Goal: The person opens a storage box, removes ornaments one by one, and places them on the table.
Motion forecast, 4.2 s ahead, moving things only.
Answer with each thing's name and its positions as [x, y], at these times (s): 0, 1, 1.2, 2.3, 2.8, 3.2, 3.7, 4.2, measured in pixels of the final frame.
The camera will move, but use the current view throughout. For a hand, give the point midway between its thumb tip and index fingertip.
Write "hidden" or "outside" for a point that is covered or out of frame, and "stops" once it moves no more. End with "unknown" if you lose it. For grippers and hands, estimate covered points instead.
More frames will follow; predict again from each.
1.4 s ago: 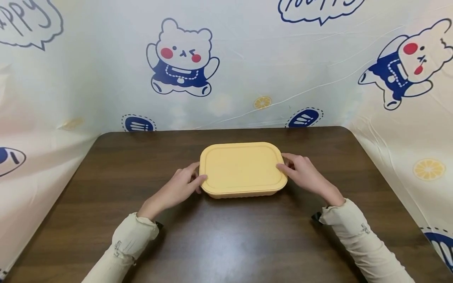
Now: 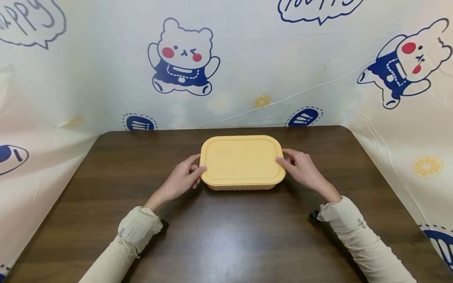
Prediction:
yellow plastic lid: [243, 160] [242, 159] [242, 158] [242, 185] [243, 203] [243, 217] [245, 226] [245, 216]
left hand: [199, 162] [197, 161] [196, 160] [195, 189] [195, 207] [196, 221] [197, 232] [199, 221]
right hand: [272, 155] [274, 155] [275, 154] [277, 183] [279, 199] [280, 213] [280, 220] [276, 210]

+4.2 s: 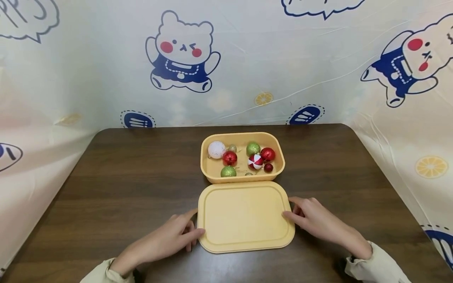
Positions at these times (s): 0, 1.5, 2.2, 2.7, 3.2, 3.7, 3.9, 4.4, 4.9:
red and white striped ball ornament: [256, 162] [256, 162] [254, 158] [254, 161] [253, 161] [253, 161] [254, 162] [256, 157] [257, 152]
left hand: [199, 222] [193, 160] [198, 155] [198, 153] [198, 155] stops
right hand: [277, 210] [263, 153] [248, 156] [247, 160] [247, 160] [247, 160] [247, 160] [248, 154] [251, 149]

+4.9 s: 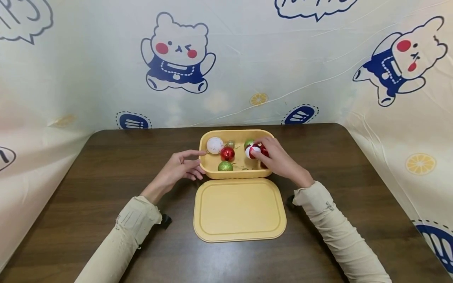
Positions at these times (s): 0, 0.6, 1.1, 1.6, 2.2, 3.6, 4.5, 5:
red and white striped ball ornament: [253, 152] [258, 145] [267, 138] [283, 133] [290, 135] [288, 150] stops
right hand: [247, 149] [252, 143] [262, 136] [278, 130] [285, 131] [284, 145] [281, 138] [262, 144]

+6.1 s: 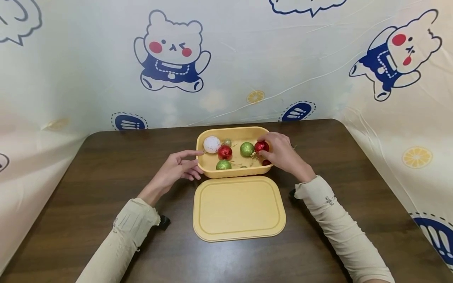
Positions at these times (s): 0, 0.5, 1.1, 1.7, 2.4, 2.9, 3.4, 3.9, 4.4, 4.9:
shiny red ball ornament: [262, 147] [261, 145] [262, 144] [277, 140] [298, 141] [305, 147] [301, 148] stops
right hand: [252, 148] [251, 146] [252, 146] [269, 139] [290, 140] [296, 147] stops

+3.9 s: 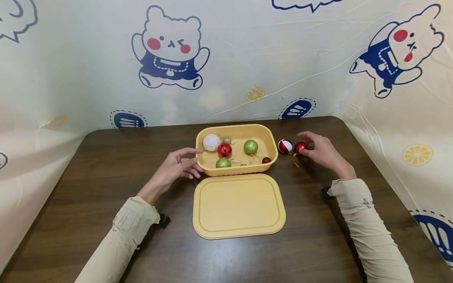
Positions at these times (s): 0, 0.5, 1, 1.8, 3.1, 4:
right hand: [293, 143] [292, 146] [292, 144] [272, 139] [239, 149] [238, 150]

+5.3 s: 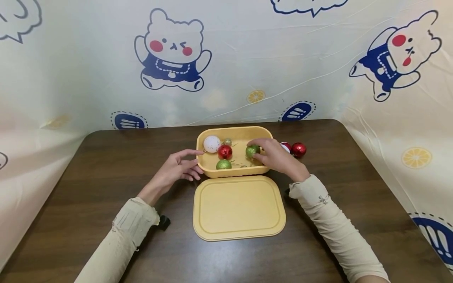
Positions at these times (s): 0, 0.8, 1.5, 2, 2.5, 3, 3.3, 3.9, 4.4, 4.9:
green glitter ball ornament: [253, 152] [254, 150] [256, 148] [264, 144] [283, 142] [304, 141] [315, 144] [313, 152] stops
right hand: [244, 151] [245, 151] [247, 149] [255, 145] [274, 143] [296, 142] [307, 144] [306, 151] [305, 150] [302, 146]

